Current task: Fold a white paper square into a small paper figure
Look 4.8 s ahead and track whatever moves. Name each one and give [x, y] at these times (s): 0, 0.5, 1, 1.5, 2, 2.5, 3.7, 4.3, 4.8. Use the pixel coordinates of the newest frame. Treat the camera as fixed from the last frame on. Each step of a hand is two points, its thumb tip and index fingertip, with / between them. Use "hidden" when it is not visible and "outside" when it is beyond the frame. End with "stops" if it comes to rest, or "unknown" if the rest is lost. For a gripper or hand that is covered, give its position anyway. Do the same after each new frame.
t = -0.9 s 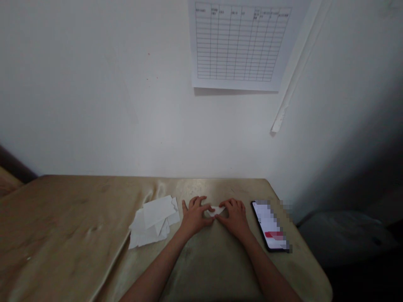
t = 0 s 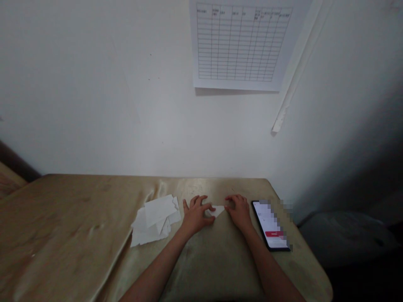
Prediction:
small folded white paper: [217, 211] [217, 210] [216, 211] [217, 210] [217, 210] [217, 211] [219, 202] [217, 203] [216, 208]
left hand: [213, 220]/[214, 211] [213, 220]/[214, 211] [210, 216]/[213, 210] [210, 215]/[214, 210] [210, 215]/[214, 210] [210, 215]/[214, 210] [208, 206]/[208, 203] [212, 212]/[214, 203] [212, 211]/[213, 207]
right hand: [228, 207]/[226, 200] [230, 203]/[227, 203] [224, 209]/[225, 204] [216, 218]/[221, 205] [219, 214]/[222, 206] [228, 206]/[224, 205] [226, 204]/[226, 204] [217, 212]/[218, 209] [218, 210]/[219, 210]

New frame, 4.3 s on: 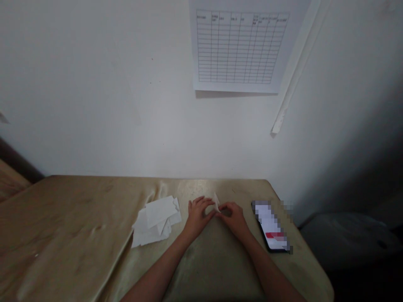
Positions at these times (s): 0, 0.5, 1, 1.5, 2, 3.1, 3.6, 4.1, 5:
small folded white paper: [217, 204] [216, 209] [217, 210] [217, 210] [215, 213] stops

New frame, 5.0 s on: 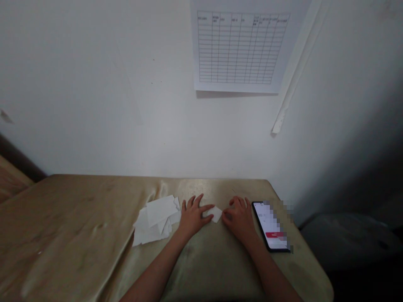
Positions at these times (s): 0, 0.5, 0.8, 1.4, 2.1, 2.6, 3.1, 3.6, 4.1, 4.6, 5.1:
left hand: [212, 217]/[214, 206] [210, 216]/[214, 207] [209, 217]/[212, 210] [208, 219]/[208, 218] [212, 216]/[215, 205] [212, 216]/[214, 207] [208, 217]/[209, 216] [208, 215]/[209, 208] [210, 215]/[214, 206] [208, 218]/[211, 211] [206, 219]/[206, 216]
right hand: [225, 213]/[224, 214] [218, 214]/[215, 208] [218, 214]/[216, 207] [219, 214]/[219, 208] [218, 213]/[218, 207] [218, 214]/[216, 207] [218, 214]/[223, 213] [219, 214]/[220, 208] [219, 214]/[214, 205] [219, 214]/[220, 211] [221, 214]/[224, 213]

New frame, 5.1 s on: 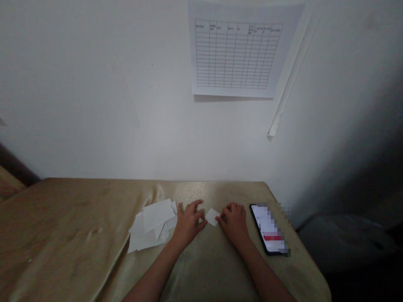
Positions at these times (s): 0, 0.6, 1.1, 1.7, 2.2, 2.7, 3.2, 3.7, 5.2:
left hand: [204, 222]/[204, 220] [208, 221]/[208, 217] [211, 224]/[209, 215] [208, 222]/[209, 216] [209, 222]/[210, 217] [207, 220]/[210, 216] [209, 225]/[210, 212] [209, 226]/[210, 216] [211, 225]/[210, 217]
right hand: [218, 217]/[222, 217] [221, 215]/[220, 213] [223, 216]/[218, 214] [222, 215]/[219, 213] [222, 216]/[215, 210] [220, 216]/[215, 216] [220, 217]/[216, 218] [220, 214]/[218, 214] [218, 213]/[218, 213]

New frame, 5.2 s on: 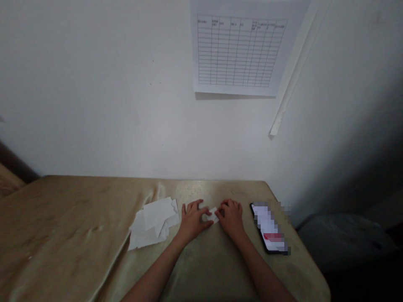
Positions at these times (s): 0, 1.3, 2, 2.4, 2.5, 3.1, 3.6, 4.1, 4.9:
right hand: [218, 211]/[218, 212] [215, 217]/[218, 211] [220, 211]/[219, 211] [220, 210]/[219, 211] [220, 211]/[219, 211] [216, 220]/[219, 212] [216, 219]/[218, 211] [218, 214]/[218, 211] [222, 209]/[221, 209]

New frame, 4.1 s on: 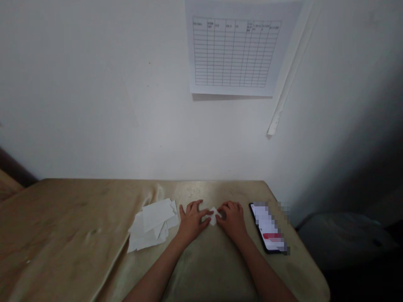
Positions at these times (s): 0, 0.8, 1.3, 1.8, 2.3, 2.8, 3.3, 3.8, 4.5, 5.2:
right hand: [218, 215]/[218, 212] [222, 209]/[221, 210] [220, 211]/[220, 210] [216, 223]/[220, 211] [218, 216]/[220, 211] [221, 211]/[220, 209] [219, 214]/[218, 210] [215, 224]/[216, 212] [217, 224]/[212, 215] [216, 217]/[213, 217]

